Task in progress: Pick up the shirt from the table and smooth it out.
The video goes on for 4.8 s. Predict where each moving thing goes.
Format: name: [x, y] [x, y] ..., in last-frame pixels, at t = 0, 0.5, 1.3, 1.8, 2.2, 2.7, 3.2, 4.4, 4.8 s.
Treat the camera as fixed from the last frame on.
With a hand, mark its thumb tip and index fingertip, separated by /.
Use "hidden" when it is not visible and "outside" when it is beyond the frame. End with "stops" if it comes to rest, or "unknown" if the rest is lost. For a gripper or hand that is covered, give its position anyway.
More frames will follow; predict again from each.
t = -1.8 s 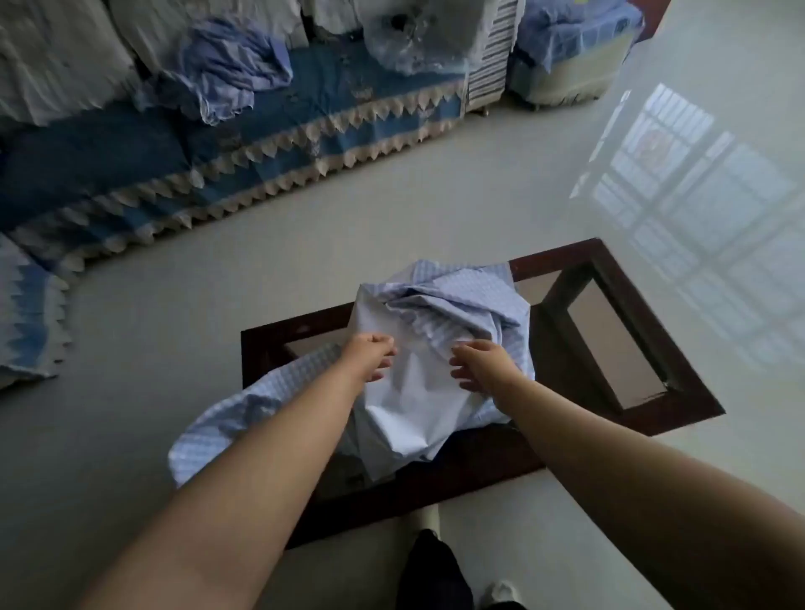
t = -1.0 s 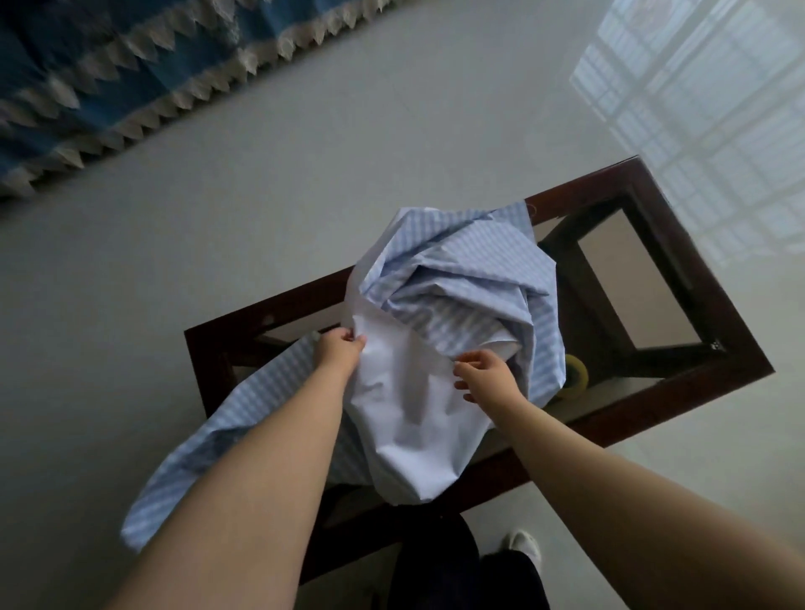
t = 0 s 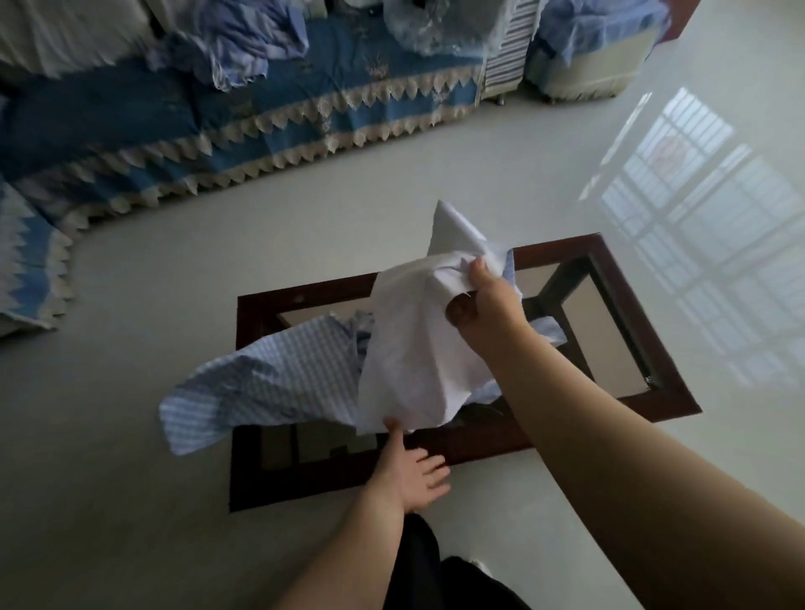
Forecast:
light blue checked shirt: [402, 352] [502, 413] [507, 416] [542, 450] [631, 479] [526, 477] [539, 457] [528, 454] [564, 476]
left hand: [393, 412]/[432, 450] [462, 423]/[474, 404] [549, 421]/[569, 431] [750, 515]/[754, 514] [606, 416]/[596, 413] outside [531, 426]/[528, 428] [556, 534]/[559, 529] [529, 507]/[527, 506]
right hand: [471, 258]/[471, 259] [679, 406]/[654, 408] outside outside outside [681, 505]/[711, 488] [621, 604]/[606, 516] [654, 499]/[693, 505] [658, 495]/[658, 464]

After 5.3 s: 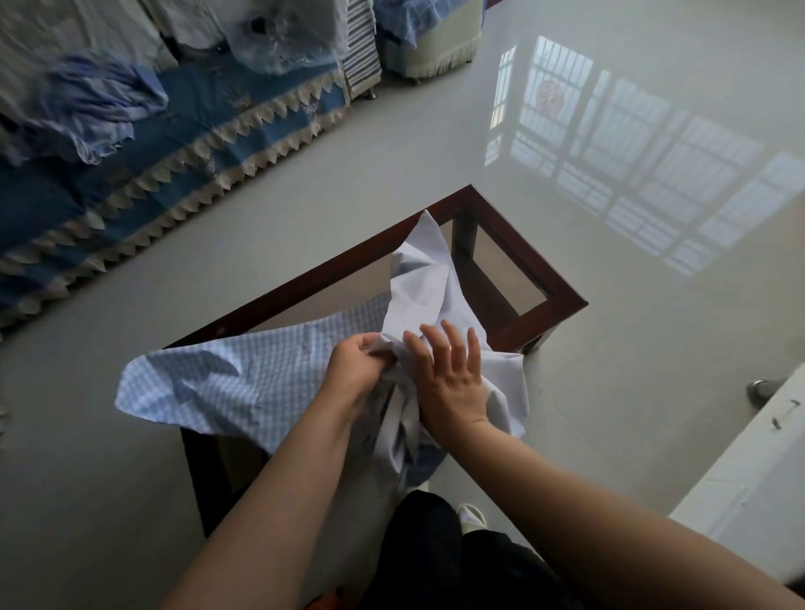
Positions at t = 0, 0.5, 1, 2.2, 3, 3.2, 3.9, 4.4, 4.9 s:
light blue checked shirt: [396, 340] [355, 358] [347, 361] [383, 385] [333, 451] [305, 453] [236, 535] [239, 559] [393, 593]
left hand: [394, 343]/[394, 344] [358, 380]/[371, 370] [354, 332]/[352, 332] [388, 388]/[375, 339] [366, 493]/[403, 472] [264, 483]/[341, 468] [221, 486]/[233, 477] [161, 496]/[170, 482] [373, 477]/[380, 459]
right hand: [407, 387]/[410, 332] [442, 330]/[439, 296] [410, 353]/[408, 350] [425, 390]/[461, 355] [360, 452]/[370, 443] [313, 475]/[327, 471] [229, 513]/[227, 517] [250, 519]/[261, 513] [496, 556]/[485, 546]

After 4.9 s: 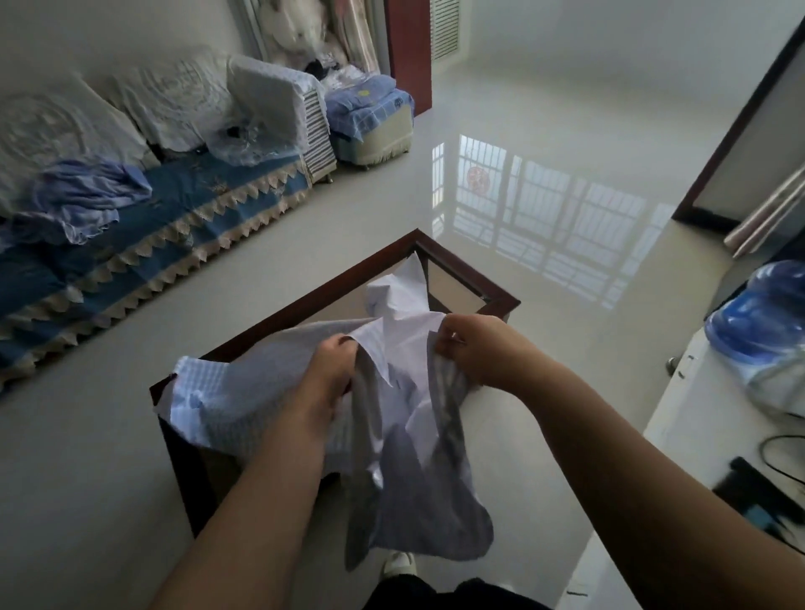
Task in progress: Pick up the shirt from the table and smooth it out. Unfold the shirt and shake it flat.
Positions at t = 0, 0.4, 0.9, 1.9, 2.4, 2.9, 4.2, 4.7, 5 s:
light blue checked shirt: [384, 402] [641, 436] [773, 471] [503, 352] [509, 328] [525, 353] [539, 303] [546, 318] [538, 314]
left hand: [363, 339]/[366, 338] [728, 300]/[752, 279] [778, 267]/[750, 299] [544, 229]/[561, 229] [509, 337]/[506, 329] [468, 322]/[470, 328] [466, 110]/[487, 99] [461, 161]/[468, 164] [460, 168]/[471, 168]
right hand: [439, 338]/[433, 340] [732, 308]/[753, 318] [801, 317]/outside [590, 174]/[584, 190] [617, 128]/[601, 143] [702, 160]/[694, 154] outside [762, 178]/[766, 173] [775, 179]/[767, 188]

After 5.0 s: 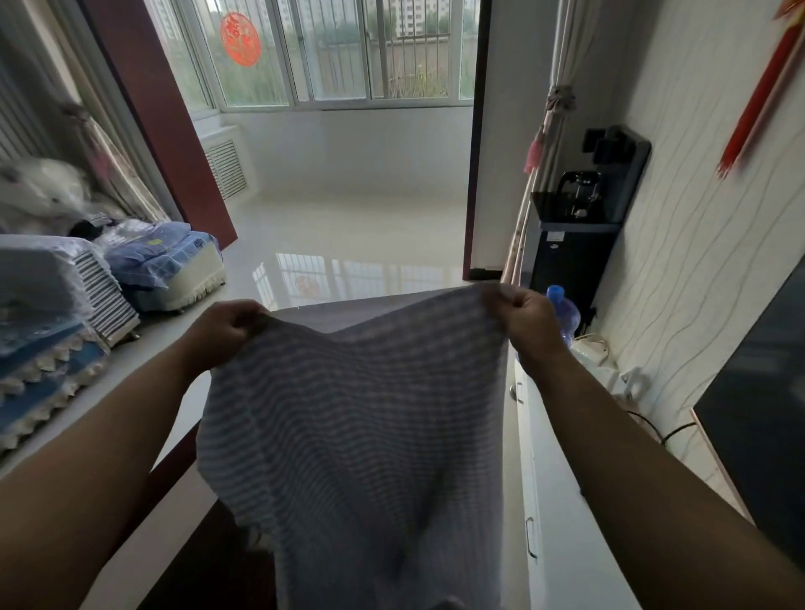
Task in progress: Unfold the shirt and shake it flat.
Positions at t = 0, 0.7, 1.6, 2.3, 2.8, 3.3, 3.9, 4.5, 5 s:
light blue checked shirt: [377, 440] [375, 446] [388, 465] [348, 444] [316, 472] [321, 470] [325, 484] [326, 513] [328, 527]
left hand: [261, 328]/[272, 325] [399, 291]/[396, 287] [377, 300]/[374, 297] [205, 255]/[224, 269] [103, 289]/[110, 300] [109, 310]/[108, 320] [120, 304]/[126, 315] unknown
right hand: [481, 287]/[479, 294] [400, 283]/[398, 300] [438, 415]/[440, 427] [443, 396]/[465, 391] [462, 404]/[459, 400] [487, 421]/[483, 419] [502, 406]/[498, 405] [450, 491]/[457, 484] [467, 478]/[455, 477]

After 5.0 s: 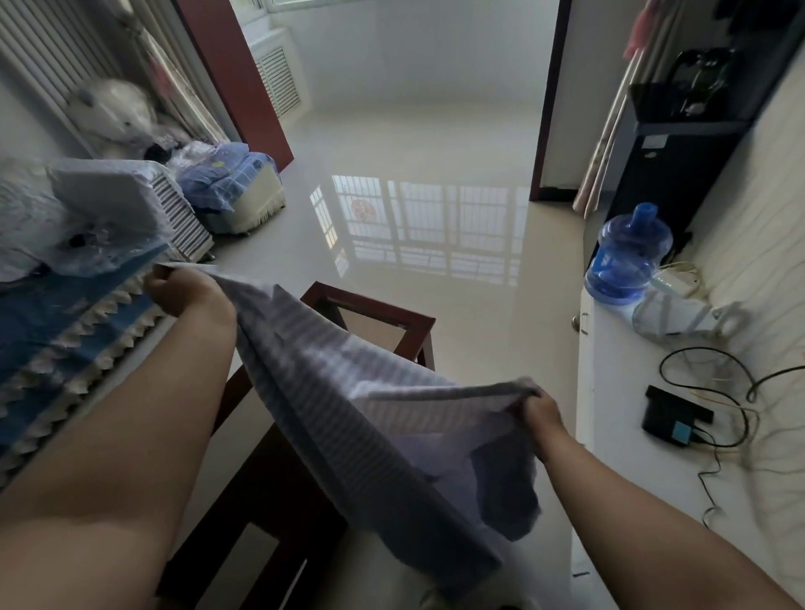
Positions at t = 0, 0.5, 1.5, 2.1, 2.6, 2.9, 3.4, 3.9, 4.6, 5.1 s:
light blue checked shirt: [384, 434] [415, 410] [428, 389] [430, 391] [442, 391] [463, 375] [474, 355] [451, 350] [450, 364] [451, 394]
left hand: [160, 273]/[162, 270] [253, 235]/[262, 243] [428, 204]/[422, 207] [434, 200]/[426, 207] [408, 280]/[413, 310] [412, 322]/[401, 324] [404, 289]/[395, 311] [384, 225]/[382, 236] [376, 228]/[368, 235] [435, 227]/[430, 243]
right hand: [524, 402]/[511, 401] [546, 405]/[546, 379] [442, 207]/[446, 211] [448, 205]/[451, 216] [487, 190]/[481, 198] [535, 144]/[531, 157] [690, 75]/[673, 93] [710, 177]/[703, 160] [685, 176]/[670, 172] [462, 263]/[463, 268]

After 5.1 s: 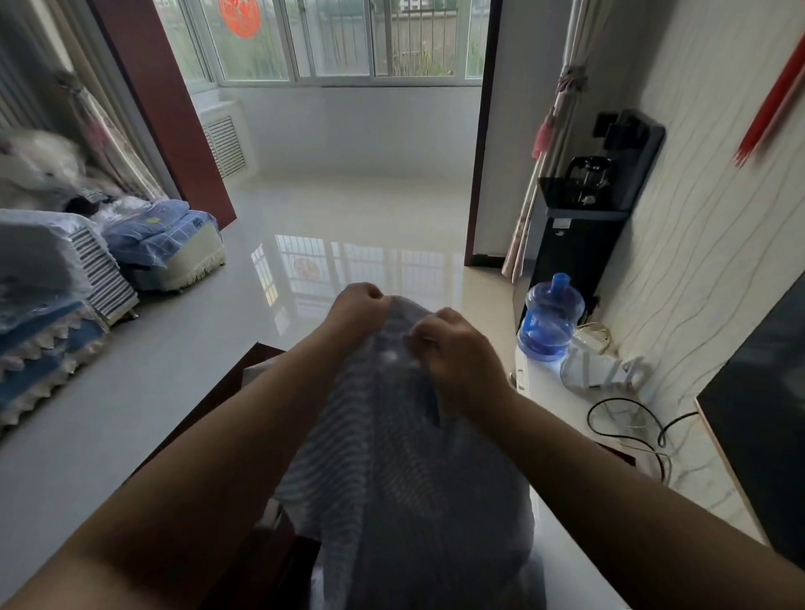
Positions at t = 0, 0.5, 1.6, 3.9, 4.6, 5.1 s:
light blue checked shirt: [409, 459] [415, 463] [447, 388] [507, 459] [475, 451] [471, 451]
left hand: [389, 297]/[385, 311] [404, 321]/[386, 326] [266, 312]/[276, 306] [302, 486]/[336, 464] [284, 431]/[317, 417] [292, 434]/[316, 420]
right hand: [417, 333]/[417, 336] [439, 322]/[434, 326] [562, 266]/[554, 265] [654, 324]/[641, 317] [623, 334]/[613, 326] [621, 343]/[613, 335]

